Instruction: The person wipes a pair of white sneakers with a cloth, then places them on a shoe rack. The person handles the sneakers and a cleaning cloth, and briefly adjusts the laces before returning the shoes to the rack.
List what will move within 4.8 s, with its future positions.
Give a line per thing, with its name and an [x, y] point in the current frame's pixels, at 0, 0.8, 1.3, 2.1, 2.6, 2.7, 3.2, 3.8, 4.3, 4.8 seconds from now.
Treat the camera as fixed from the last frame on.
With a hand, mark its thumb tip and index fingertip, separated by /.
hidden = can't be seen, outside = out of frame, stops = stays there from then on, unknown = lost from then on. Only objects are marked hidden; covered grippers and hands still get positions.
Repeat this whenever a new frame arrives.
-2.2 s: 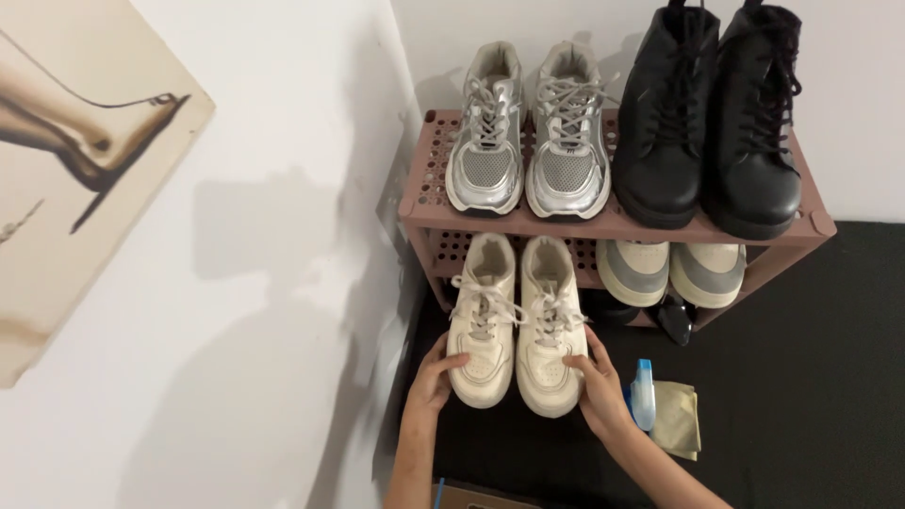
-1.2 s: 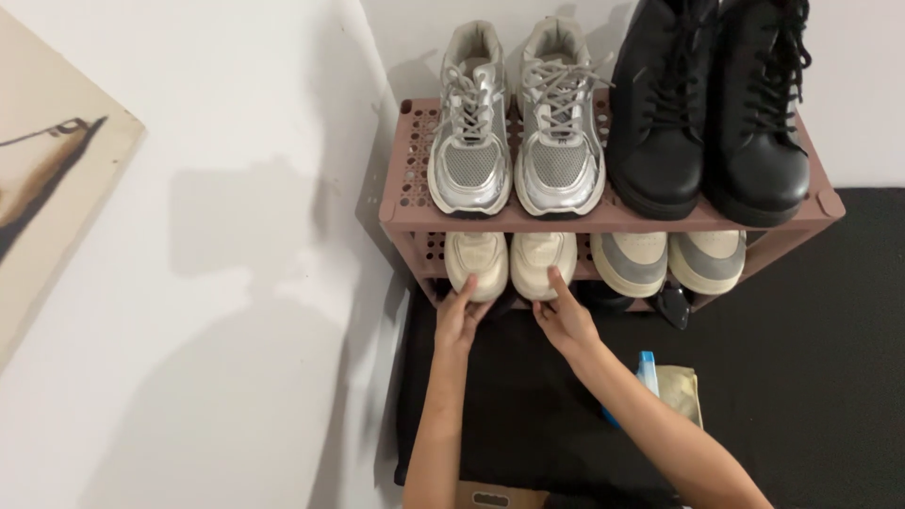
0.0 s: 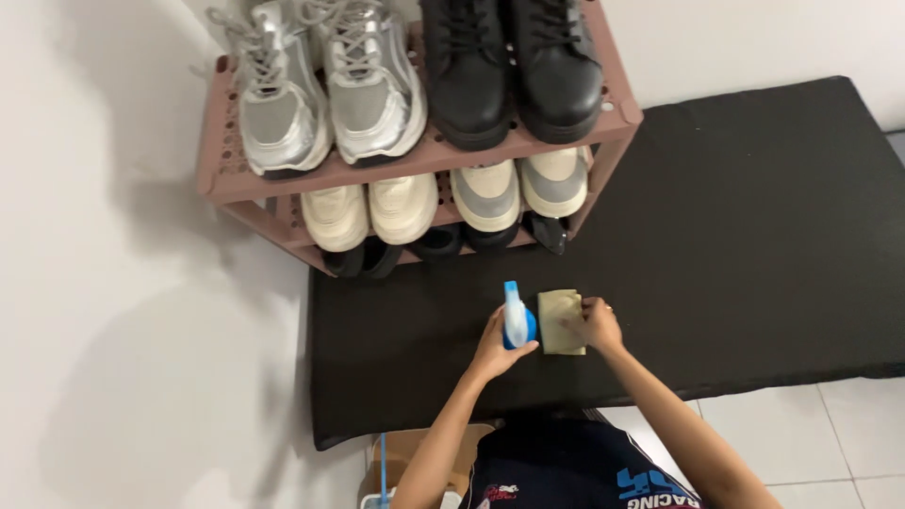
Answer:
blue spray bottle: [518, 320] [449, 331] [371, 374] outside outside outside outside [465, 486] [465, 486] hidden
folded yellowish cloth: [561, 321] [540, 311] [433, 354] [432, 443] outside outside outside [481, 467] [481, 467] hidden
left hand: [535, 347]/[515, 304] [467, 337]/[450, 317] [396, 373]/[376, 355] outside outside outside outside outside [521, 479]/[497, 461] [593, 323]/[571, 295]
right hand: [556, 322]/[584, 302] [549, 305]/[558, 295] [439, 349]/[434, 336] [440, 444]/[432, 421] outside outside outside outside [679, 352]/[667, 345] [710, 305]/[704, 282]

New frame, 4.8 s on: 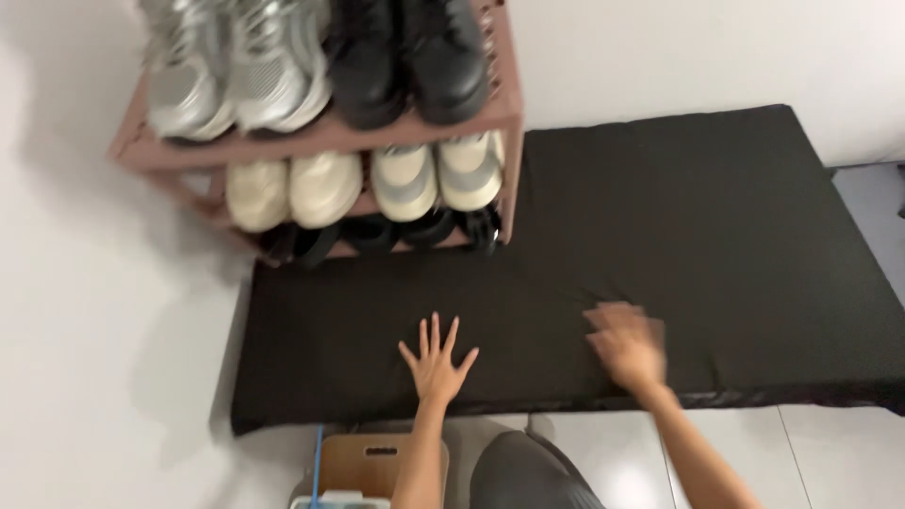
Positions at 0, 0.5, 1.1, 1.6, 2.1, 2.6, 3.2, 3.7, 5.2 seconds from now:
left hand: [474, 348]/[454, 316] [471, 342]/[452, 310] [508, 313]/[488, 280] [562, 268]/[546, 234] [606, 185]/[586, 154] [615, 164]/[592, 136] [618, 163]/[598, 134] [430, 300]/[412, 279] [329, 358]/[307, 332]
right hand: [600, 340]/[599, 314] [624, 280]/[632, 264] [774, 290]/[813, 280] [680, 231]/[684, 209] [708, 139]/[707, 126] [770, 40]/[791, 31] [741, 109]/[763, 74] [687, 220]/[704, 190] [448, 337]/[470, 304]

